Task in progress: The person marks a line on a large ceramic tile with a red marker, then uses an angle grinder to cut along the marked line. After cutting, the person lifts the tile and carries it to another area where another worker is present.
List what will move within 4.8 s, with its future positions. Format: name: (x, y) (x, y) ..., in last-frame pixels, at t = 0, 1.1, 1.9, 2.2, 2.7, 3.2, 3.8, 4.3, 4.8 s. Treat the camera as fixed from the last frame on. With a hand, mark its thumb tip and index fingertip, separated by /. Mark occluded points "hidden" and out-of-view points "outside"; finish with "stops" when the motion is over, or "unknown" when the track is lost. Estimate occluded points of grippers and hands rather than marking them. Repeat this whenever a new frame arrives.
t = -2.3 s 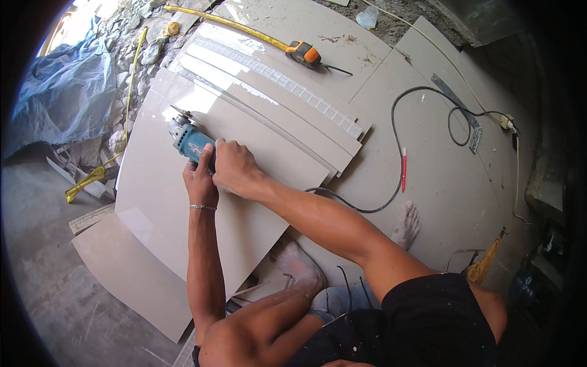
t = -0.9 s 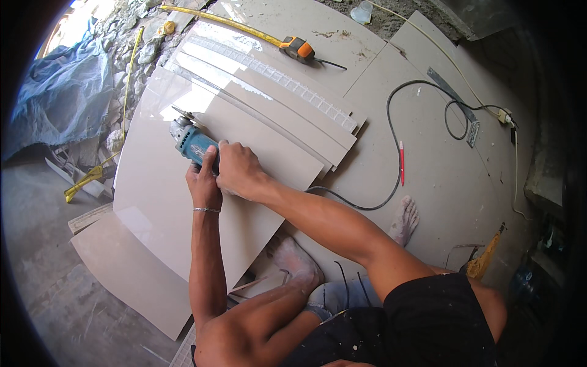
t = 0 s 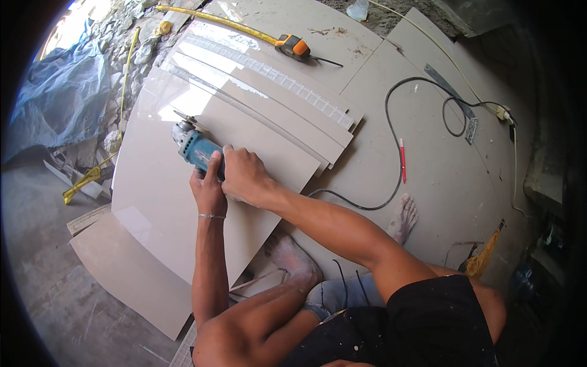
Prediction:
teal corded angle grinder: (196, 147) (202, 151) (205, 154) (206, 154) (209, 157) (209, 157) (214, 161) (218, 165) (223, 168)
left hand: (214, 153)/(218, 155) (221, 158)/(224, 158) (221, 159)/(225, 162) (223, 161)/(227, 164) (224, 164)/(230, 166) (224, 165)/(230, 165) (232, 169)/(235, 168) (237, 172)/(240, 172) (241, 176)/(243, 175)
right hand: (228, 175)/(231, 160) (234, 178)/(238, 166) (236, 181)/(238, 168) (237, 181)/(240, 169) (241, 184)/(243, 172) unknown

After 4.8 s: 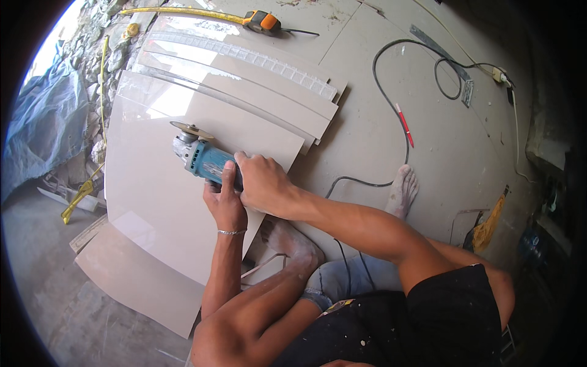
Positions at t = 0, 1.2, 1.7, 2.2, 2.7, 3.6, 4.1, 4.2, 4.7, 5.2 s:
teal corded angle grinder: (205, 160) (214, 164) (220, 168) (222, 168) (223, 168) (230, 173) (231, 173) (232, 174) stops
left hand: (225, 164)/(228, 163) (235, 168)/(238, 170) (243, 172)/(243, 174) (244, 173)/(245, 174) (246, 172)/(247, 173) (254, 178)/(253, 178) (254, 177)/(251, 178) (255, 179)/(252, 178) (264, 182)/(257, 181) (263, 182)/(257, 181)
right hand: (243, 183)/(244, 166) (252, 192)/(254, 172) (261, 194)/(259, 170) (261, 192)/(262, 174) (259, 194)/(262, 170) (268, 200)/(269, 177) (269, 201)/(268, 177) (270, 201)/(269, 176) (275, 202)/(275, 179) (277, 201)/(275, 181)

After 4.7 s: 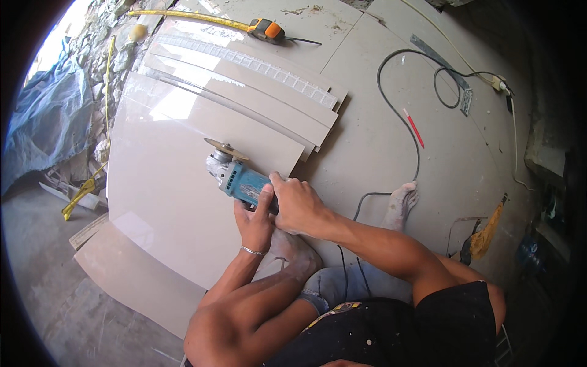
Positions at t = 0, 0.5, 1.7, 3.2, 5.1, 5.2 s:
teal corded angle grinder: (240, 181) (239, 180) (220, 198) (240, 179) stops
left hand: (266, 186)/(260, 186) (266, 186)/(259, 186) (253, 200)/(237, 196) (262, 182)/(254, 177) (263, 187)/(259, 182) (263, 185)/(259, 181)
right hand: (276, 208)/(277, 184) (278, 206)/(277, 186) (269, 230)/(261, 195) (273, 209)/(276, 180) (279, 209)/(278, 186) (279, 209)/(278, 185)

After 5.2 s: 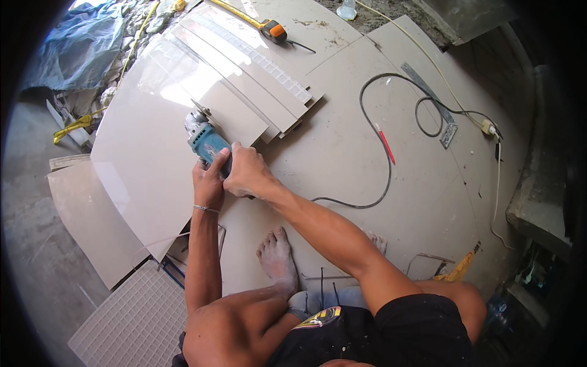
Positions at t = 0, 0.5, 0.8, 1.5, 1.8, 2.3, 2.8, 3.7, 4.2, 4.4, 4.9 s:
teal corded angle grinder: (207, 142) (208, 140) (210, 141) (214, 146) (215, 147) (217, 150) (220, 153) (225, 159) stops
left hand: (223, 149)/(223, 148) (225, 149)/(225, 148) (227, 150)/(226, 150) (231, 154)/(231, 153) (233, 156)/(233, 156) (236, 160)/(235, 159) (239, 163)/(237, 161) (244, 168)/(242, 167) (245, 170)/(242, 169) (244, 168)/(242, 167) (245, 171)/(243, 172)
right hand: (231, 176)/(237, 156) (233, 176)/(239, 156) (233, 180)/(241, 158) (239, 184)/(245, 162) (236, 189)/(247, 164) (241, 193)/(251, 167) (242, 195)/(253, 171) (248, 201)/(258, 177) (246, 203)/(259, 178) (244, 200)/(257, 176) (251, 201)/(258, 179)

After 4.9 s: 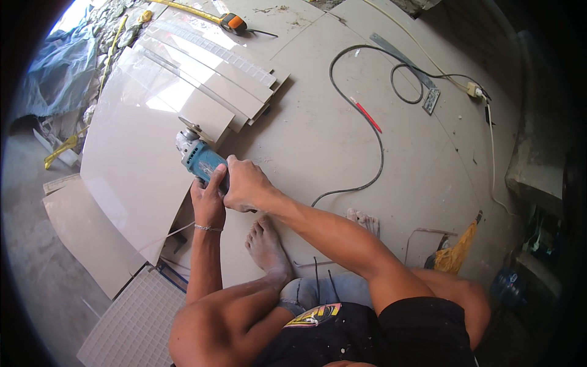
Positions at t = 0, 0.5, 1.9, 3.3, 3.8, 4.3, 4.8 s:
teal corded angle grinder: (201, 159) (203, 161) (206, 162) (213, 167) (211, 167) (216, 171) (218, 172)
left hand: (220, 166)/(220, 168) (222, 169)/(221, 169) (225, 168)/(223, 166) (233, 174)/(229, 172) (230, 173)/(227, 171) (236, 178)/(232, 175) (238, 180)/(234, 176)
right hand: (230, 195)/(236, 173) (228, 200)/(238, 174) (235, 197)/(240, 174) (244, 201)/(247, 181) (237, 202)/(245, 179) (247, 205)/(249, 184) (243, 209)/(252, 185)

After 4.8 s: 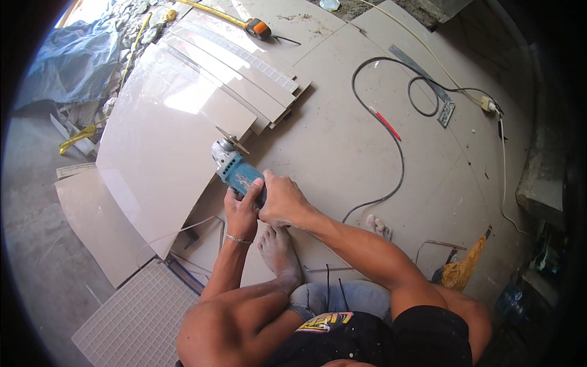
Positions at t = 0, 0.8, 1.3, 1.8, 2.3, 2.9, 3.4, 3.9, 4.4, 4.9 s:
teal corded angle grinder: (238, 172) (225, 159) (237, 170) (224, 158) (230, 164) (239, 172) (222, 167) (157, 143) (180, 109) (133, 75)
left hand: (257, 180)/(252, 177) (243, 167)/(242, 166) (256, 178)/(252, 174) (242, 167)/(240, 166) (249, 172)/(247, 169) (258, 180)/(255, 177) (240, 175)/(237, 173) (182, 150)/(180, 152) (196, 108)/(195, 113) (141, 73)/(146, 78)
right hand: (260, 209)/(270, 186) (252, 197)/(257, 175) (264, 205)/(268, 184) (250, 195)/(256, 173) (252, 202)/(263, 179) (264, 207)/(270, 187) (251, 205)/(255, 181) (194, 194)/(201, 155) (200, 145)/(209, 118) (146, 95)/(156, 80)

